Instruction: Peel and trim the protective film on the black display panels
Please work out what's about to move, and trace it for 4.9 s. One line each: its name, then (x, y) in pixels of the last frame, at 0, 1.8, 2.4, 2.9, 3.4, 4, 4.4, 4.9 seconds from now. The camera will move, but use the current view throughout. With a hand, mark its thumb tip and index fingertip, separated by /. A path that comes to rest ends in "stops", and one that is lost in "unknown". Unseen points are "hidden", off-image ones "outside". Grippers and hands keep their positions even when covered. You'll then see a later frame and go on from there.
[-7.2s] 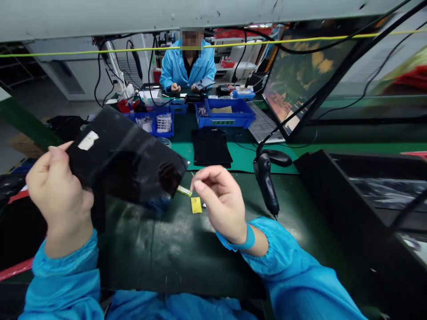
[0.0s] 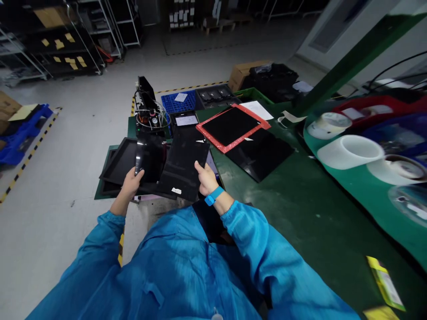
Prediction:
black display panel with white label: (183, 164) (185, 178) (163, 167) (160, 168) (168, 167) (167, 169) (166, 170) (193, 172)
black display panel: (151, 158) (127, 164) (127, 163) (127, 163) (127, 163) (128, 164) (123, 150) (177, 138)
black two-slot foam tray: (130, 163) (130, 163) (130, 163) (130, 163) (130, 163) (148, 167) (144, 162) (186, 154)
left hand: (144, 168)/(144, 167) (140, 164)/(139, 163) (153, 179)/(151, 175) (142, 178)/(139, 174) unknown
right hand: (193, 160)/(194, 159) (190, 164)/(188, 169) (176, 176)/(178, 163) (174, 181)/(174, 172) (173, 183)/(172, 176) (173, 186)/(172, 182) (172, 187)/(171, 183) (169, 185)/(169, 184)

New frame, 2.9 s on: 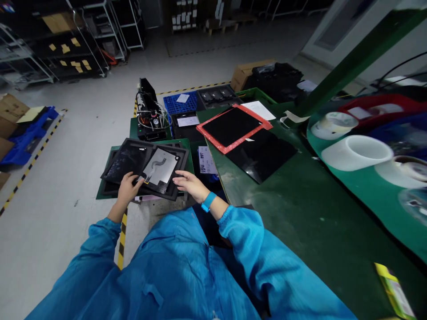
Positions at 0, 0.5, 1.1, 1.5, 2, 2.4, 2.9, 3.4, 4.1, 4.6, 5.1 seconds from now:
black display panel with white label: (160, 169) (168, 168) (167, 169) (166, 171) (193, 172) hidden hidden hidden hidden hidden hidden
black display panel: (127, 164) (127, 164) (128, 164) (124, 151) (177, 139) hidden hidden hidden hidden hidden hidden
black two-slot foam tray: (144, 166) (144, 166) (147, 167) (143, 162) (185, 154) (194, 155) (200, 155) (201, 164) hidden hidden hidden
glossy black display panel with round sticker: hidden hidden hidden hidden (157, 165) (157, 165) (157, 165) (157, 165) (154, 167) (168, 125) hidden
right hand: (174, 182)/(174, 173) (172, 183)/(172, 176) (172, 187)/(171, 182) (171, 188)/(171, 183) (169, 186)/(168, 184) (169, 183)/(169, 183) (172, 180)/(171, 181) (173, 180)/(172, 181) (170, 179)/(172, 177) (222, 206)/(226, 186) unknown

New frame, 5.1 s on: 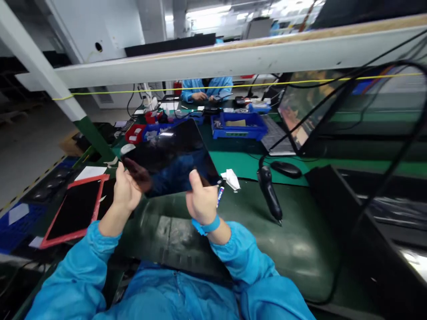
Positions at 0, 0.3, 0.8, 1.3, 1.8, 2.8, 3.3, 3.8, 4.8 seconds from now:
glossy black display panel with round sticker: (170, 162) (182, 174) (176, 175) (178, 175) (176, 170) (179, 193) (180, 191) (183, 189) (182, 179)
left hand: (121, 157)/(136, 162) (147, 149)/(147, 140) (163, 154)/(162, 151) (165, 155)/(161, 152) (163, 156)/(159, 153) (183, 175)/(193, 159) (182, 175)/(193, 160) (181, 174)/(191, 160) (179, 169)/(187, 156)
right hand: (188, 172)/(185, 169) (195, 157)/(197, 154) (192, 160)/(193, 166) (193, 163)/(194, 168) (193, 162)/(194, 167) (183, 167)/(181, 173) (184, 168)/(181, 173) (183, 167)/(185, 169) (188, 164)/(181, 158)

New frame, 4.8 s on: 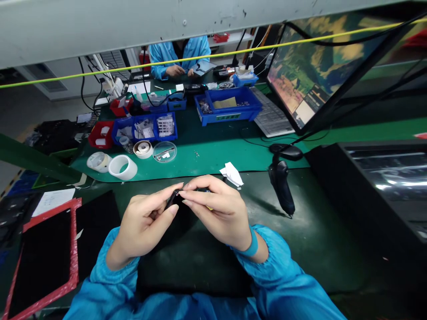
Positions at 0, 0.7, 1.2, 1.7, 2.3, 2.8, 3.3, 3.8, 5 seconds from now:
glossy black display panel with round sticker: (181, 218) (181, 225) (178, 226) (180, 219) (177, 224) (175, 216) (172, 210) (174, 211) (160, 192)
left hand: (175, 204)/(184, 183) (173, 206)/(184, 184) (174, 205)/(184, 185) (175, 208)/(186, 184) (176, 214)/(187, 191) (173, 209)/(185, 185) (155, 201)/(159, 182) (144, 177)/(143, 162) (143, 178)/(138, 173)
right hand: (188, 198)/(176, 196) (180, 197)/(179, 198) (178, 198)/(178, 200) (183, 198)/(178, 201) (183, 205)/(177, 210) (180, 203)/(178, 197) (189, 188)/(194, 195) (199, 171)/(192, 161) (201, 170)/(201, 151)

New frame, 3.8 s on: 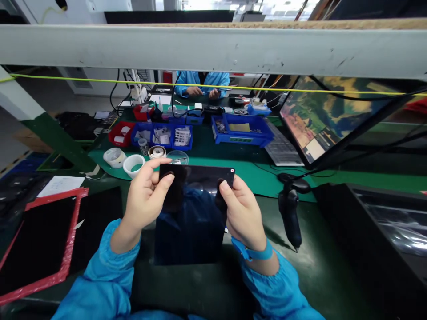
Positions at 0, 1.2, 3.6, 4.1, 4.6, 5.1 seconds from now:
glossy black display panel with round sticker: (192, 213) (180, 193) hidden hidden hidden (170, 157)
clear protective film: hidden hidden (174, 158) (185, 162) (197, 152) (179, 153)
left hand: (170, 175)/(171, 162) (167, 177)/(161, 172) unknown
right hand: (221, 180)/(213, 171) (222, 181)/(223, 163) (233, 167)/(226, 177) (222, 173)/(223, 185) (219, 184)/(222, 194) (216, 182)/(221, 191)

